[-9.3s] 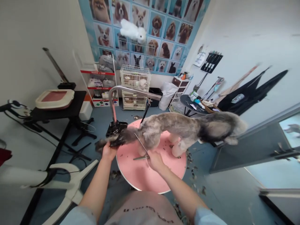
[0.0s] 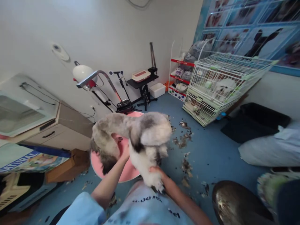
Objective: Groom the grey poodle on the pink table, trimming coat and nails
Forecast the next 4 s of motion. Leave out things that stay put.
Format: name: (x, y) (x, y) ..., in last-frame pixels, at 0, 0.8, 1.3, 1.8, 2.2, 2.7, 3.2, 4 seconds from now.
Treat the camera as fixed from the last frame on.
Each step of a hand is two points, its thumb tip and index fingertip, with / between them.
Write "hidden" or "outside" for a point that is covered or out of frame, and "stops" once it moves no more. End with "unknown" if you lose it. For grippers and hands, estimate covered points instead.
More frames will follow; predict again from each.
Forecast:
grey poodle: (129, 131) (120, 131) (112, 131) (108, 130) (112, 126) (108, 123) (104, 125) (105, 128)
pink and blue nail clippers: hidden hidden hidden (152, 173) (143, 161) (142, 160) (148, 158) (140, 159)
left hand: (132, 142)/(132, 143) (141, 168)/(143, 162) (130, 164)/(136, 162) (129, 167)/(131, 154) (137, 163)/(142, 155) (135, 163)/(137, 163) (136, 159)/(139, 156) (132, 158)/(132, 158)

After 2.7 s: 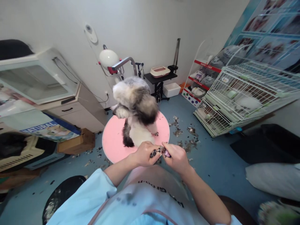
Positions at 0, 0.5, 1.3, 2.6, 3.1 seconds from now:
grey poodle: (138, 109) (131, 112) (131, 114) (147, 113) (150, 110)
pink and blue nail clippers: (165, 153) (168, 152) (162, 151) (166, 157) (174, 150)
left hand: (160, 153)/(160, 154) (159, 150)/(161, 148) (155, 148)/(153, 148) (160, 166)/(163, 149) (160, 154)/(161, 150)
right hand: (164, 150)/(161, 144) (162, 156)/(165, 145) (162, 151)/(159, 141) (160, 154)/(161, 153) (166, 155)/(170, 142)

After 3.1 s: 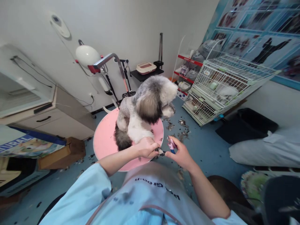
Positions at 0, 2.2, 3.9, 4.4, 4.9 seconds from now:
grey poodle: (143, 109) (138, 112) (137, 109) (135, 109) hidden
pink and blue nail clippers: (172, 146) (153, 141) (151, 153) (154, 152) (153, 151)
left hand: (159, 152)/(159, 148) (147, 146)/(147, 146) (144, 147)/(148, 151) (147, 146)/(151, 149) unknown
right hand: (165, 152)/(167, 138) (148, 142)/(148, 140) (150, 154)/(149, 147) (153, 153)/(150, 147) (153, 152)/(150, 147)

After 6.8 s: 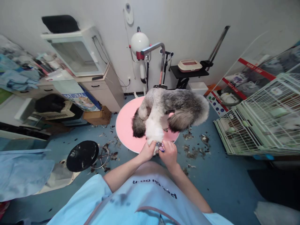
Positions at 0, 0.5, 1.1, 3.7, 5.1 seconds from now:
grey poodle: (162, 109) (162, 109) (161, 105) (141, 113) (128, 116)
pink and blue nail clippers: (161, 148) (160, 147) (160, 147) (183, 144) (175, 133)
left hand: (157, 140)/(158, 145) (155, 140)/(156, 145) (154, 139)/(155, 145) (184, 140)/(182, 136) (168, 130)/(168, 131)
right hand: (162, 146)/(161, 142) (160, 147)/(158, 143) (161, 147)/(159, 140) (181, 145)/(179, 143) (175, 135)/(171, 127)

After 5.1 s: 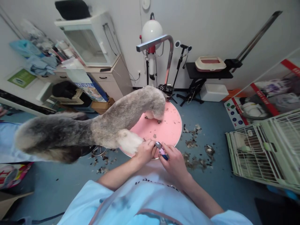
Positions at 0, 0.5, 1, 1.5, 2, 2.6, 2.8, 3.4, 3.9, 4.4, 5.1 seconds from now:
left hand: (156, 145)/(156, 146) (155, 145)/(155, 145) (155, 145)/(156, 142) (151, 146)/(155, 143) (153, 146)/(155, 145) (153, 147)/(155, 146) (152, 148)/(154, 147) (148, 149)/(150, 148) (150, 150)/(149, 147) (152, 151)/(149, 149) (151, 152)/(150, 150)
right hand: (162, 154)/(160, 143) (161, 153)/(159, 145) (162, 152)/(162, 142) (159, 154)/(156, 145) (160, 154)/(156, 146) (157, 155)/(155, 146) (157, 155)/(154, 148) (157, 153)/(153, 143) (156, 155)/(152, 144) (156, 155)/(152, 148) (157, 155)/(152, 148)

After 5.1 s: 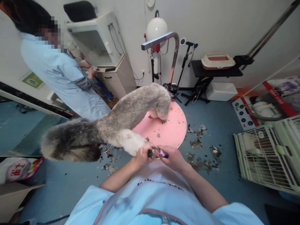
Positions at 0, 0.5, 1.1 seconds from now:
left hand: (154, 152)/(153, 150) (160, 160)/(159, 135) (156, 145)/(155, 145)
right hand: (161, 155)/(156, 148) (152, 149)/(152, 150) (157, 150)/(158, 148)

